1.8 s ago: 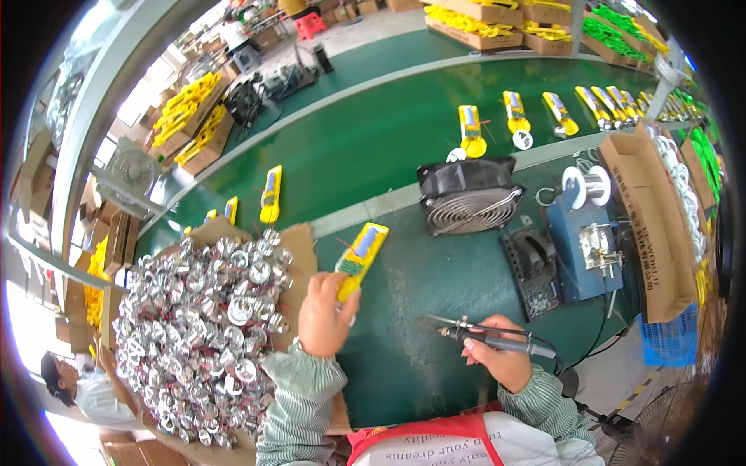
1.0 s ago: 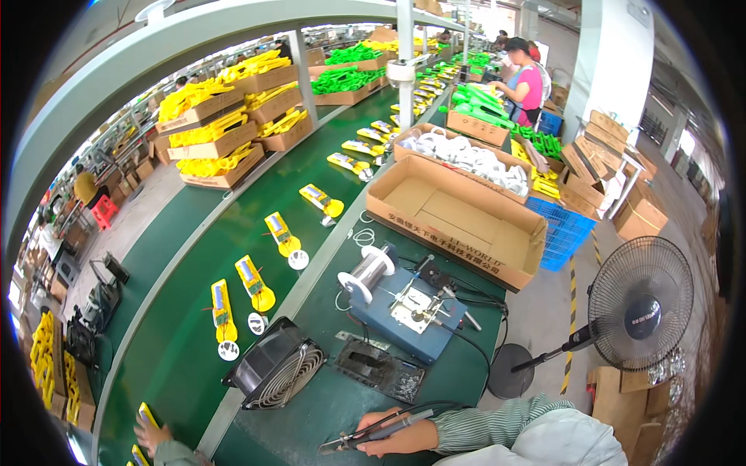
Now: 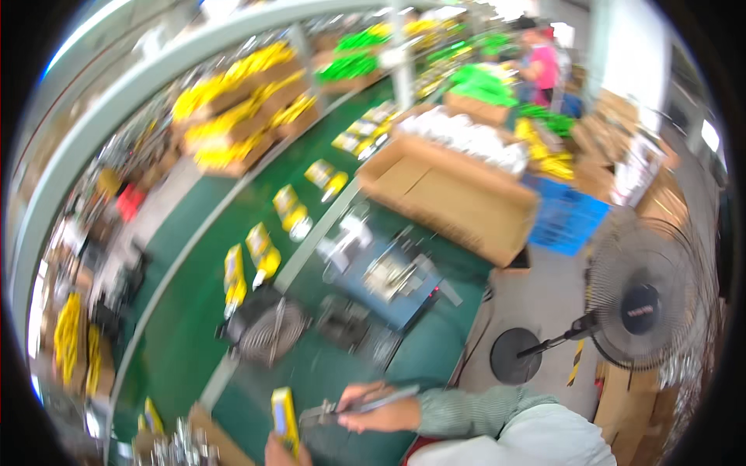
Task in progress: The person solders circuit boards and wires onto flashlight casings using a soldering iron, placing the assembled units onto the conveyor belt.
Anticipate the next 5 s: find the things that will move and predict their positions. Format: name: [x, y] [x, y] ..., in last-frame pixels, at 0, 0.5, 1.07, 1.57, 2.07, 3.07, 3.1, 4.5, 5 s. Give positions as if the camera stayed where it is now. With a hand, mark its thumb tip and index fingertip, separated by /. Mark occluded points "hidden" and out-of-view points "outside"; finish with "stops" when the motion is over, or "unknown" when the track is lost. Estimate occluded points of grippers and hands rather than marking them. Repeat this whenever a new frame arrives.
soldering iron: [364, 404] [368, 406] [358, 417] [358, 423] [354, 422] [361, 421] [361, 421] [357, 413] [358, 410]
yellow flashlight casing: [284, 419] [300, 428] [300, 428] [300, 428] [300, 428] [300, 428] [300, 428] [300, 428] [236, 404]
left hand: [303, 444]/[278, 430] outside outside [303, 456]/[300, 456] [304, 454]/[303, 456] outside/[297, 460] outside/[299, 460] [314, 459]/[297, 452] [241, 432]/[234, 423]
right hand: [345, 422]/[343, 415] [361, 419]/[360, 408] [352, 426]/[351, 418] [346, 436]/[345, 427] [339, 435]/[339, 427] [347, 433]/[348, 425] [347, 433]/[348, 425] [335, 430]/[337, 425] [340, 428]/[344, 423]

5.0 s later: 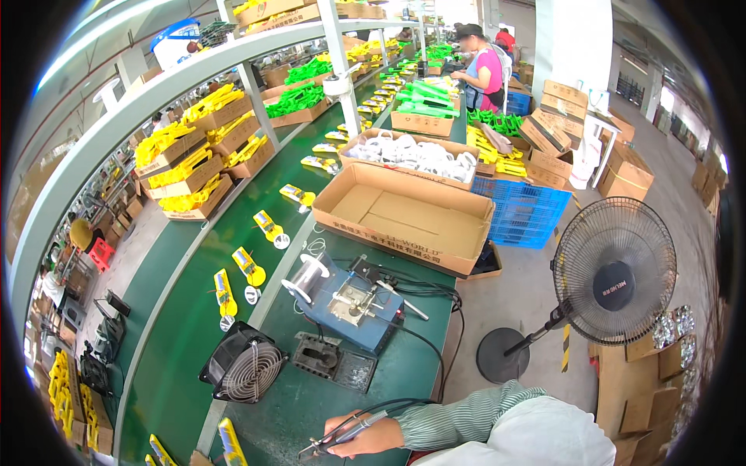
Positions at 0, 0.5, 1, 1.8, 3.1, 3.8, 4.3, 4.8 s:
soldering iron: [346, 433] [343, 419] [336, 420] [353, 419] [350, 441] [343, 452] stops
yellow flashlight casing: [231, 444] [201, 336] stops
yellow flashlight casing: [162, 451] [162, 451] [163, 448] [272, 449] outside stops
left hand: outside/[234, 463] [199, 378]/[189, 366] [175, 459]/[154, 451] outside/[265, 456] outside outside stops
right hand: [332, 452]/[335, 448] [326, 435]/[327, 429] [321, 439]/[322, 433] [344, 435]/[342, 426] [344, 451]/[340, 443] outside/[333, 458] stops

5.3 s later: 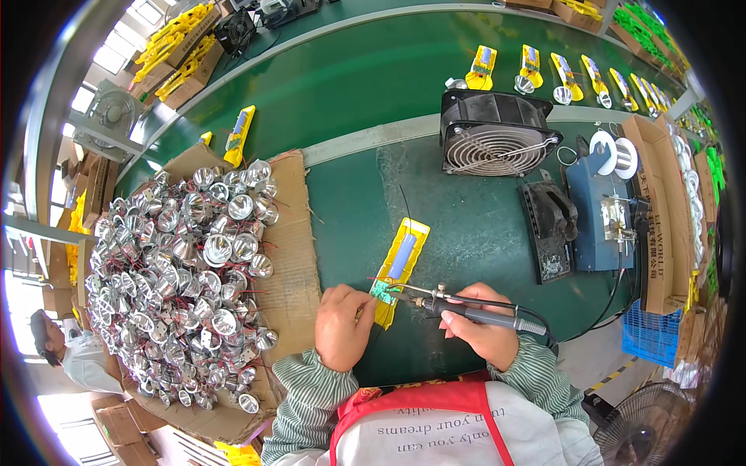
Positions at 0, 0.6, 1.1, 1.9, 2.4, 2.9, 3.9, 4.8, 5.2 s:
soldering iron: [478, 313] [474, 312] [494, 307] [511, 284] [504, 277] [522, 294] [514, 307] [488, 318] [481, 313]
yellow flashlight casing: [397, 271] [397, 271] [413, 272] [495, 63] stops
yellow flashlight casing: [239, 135] [239, 135] [239, 135] [239, 135] [251, 124] [342, 134] [403, 269] stops
left hand: [370, 304]/[368, 302] [373, 306]/[370, 306] [376, 319]/[370, 309] [400, 104]/[394, 85] [250, 148]/[231, 132] [329, 169]/[313, 152] [282, 149]/[280, 137] [375, 304]/[371, 302] [377, 307]/[373, 302]
right hand: [447, 317]/[454, 306] [445, 315]/[451, 305] [468, 311]/[468, 303] [489, 287]/[491, 282] [483, 279]/[482, 273] [496, 297]/[498, 285] [494, 311]/[503, 299] [459, 323]/[466, 313] [452, 318]/[459, 308]

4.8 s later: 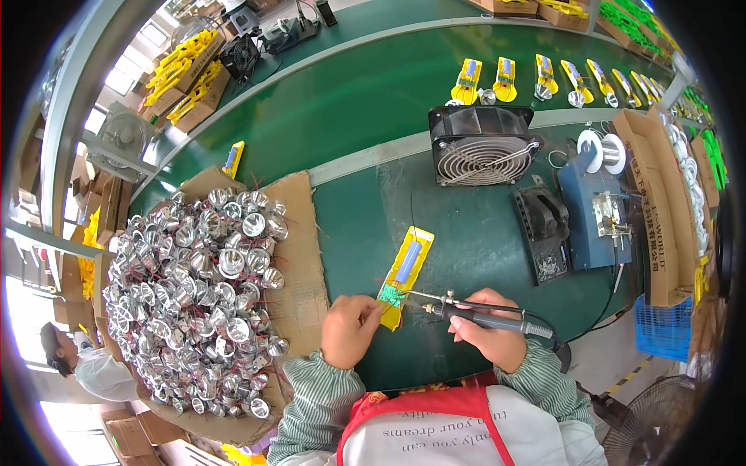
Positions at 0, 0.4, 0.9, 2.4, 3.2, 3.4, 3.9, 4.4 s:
soldering iron: [484, 318] [478, 315] [478, 315] [480, 314] [482, 313] [494, 311] [512, 303] [530, 285]
yellow flashlight casing: [403, 277] [403, 277] [403, 277] [403, 277] [403, 277] [403, 276] [381, 250] [435, 98]
silver reflector with wires: hidden hidden hidden hidden hidden hidden [352, 304] [416, 136]
left hand: [379, 310]/[375, 309] [381, 313]/[377, 309] [381, 313]/[379, 311] [381, 307]/[377, 306] [383, 307]/[379, 307] [382, 305]/[378, 306] [374, 293]/[359, 274] [406, 114]/[405, 106]
right hand: [456, 324]/[463, 314] [450, 320]/[456, 311] [450, 321]/[455, 311] [450, 317]/[456, 306] [453, 315]/[458, 305] [471, 312]/[477, 300] [491, 304]/[496, 293] [512, 285]/[518, 279]

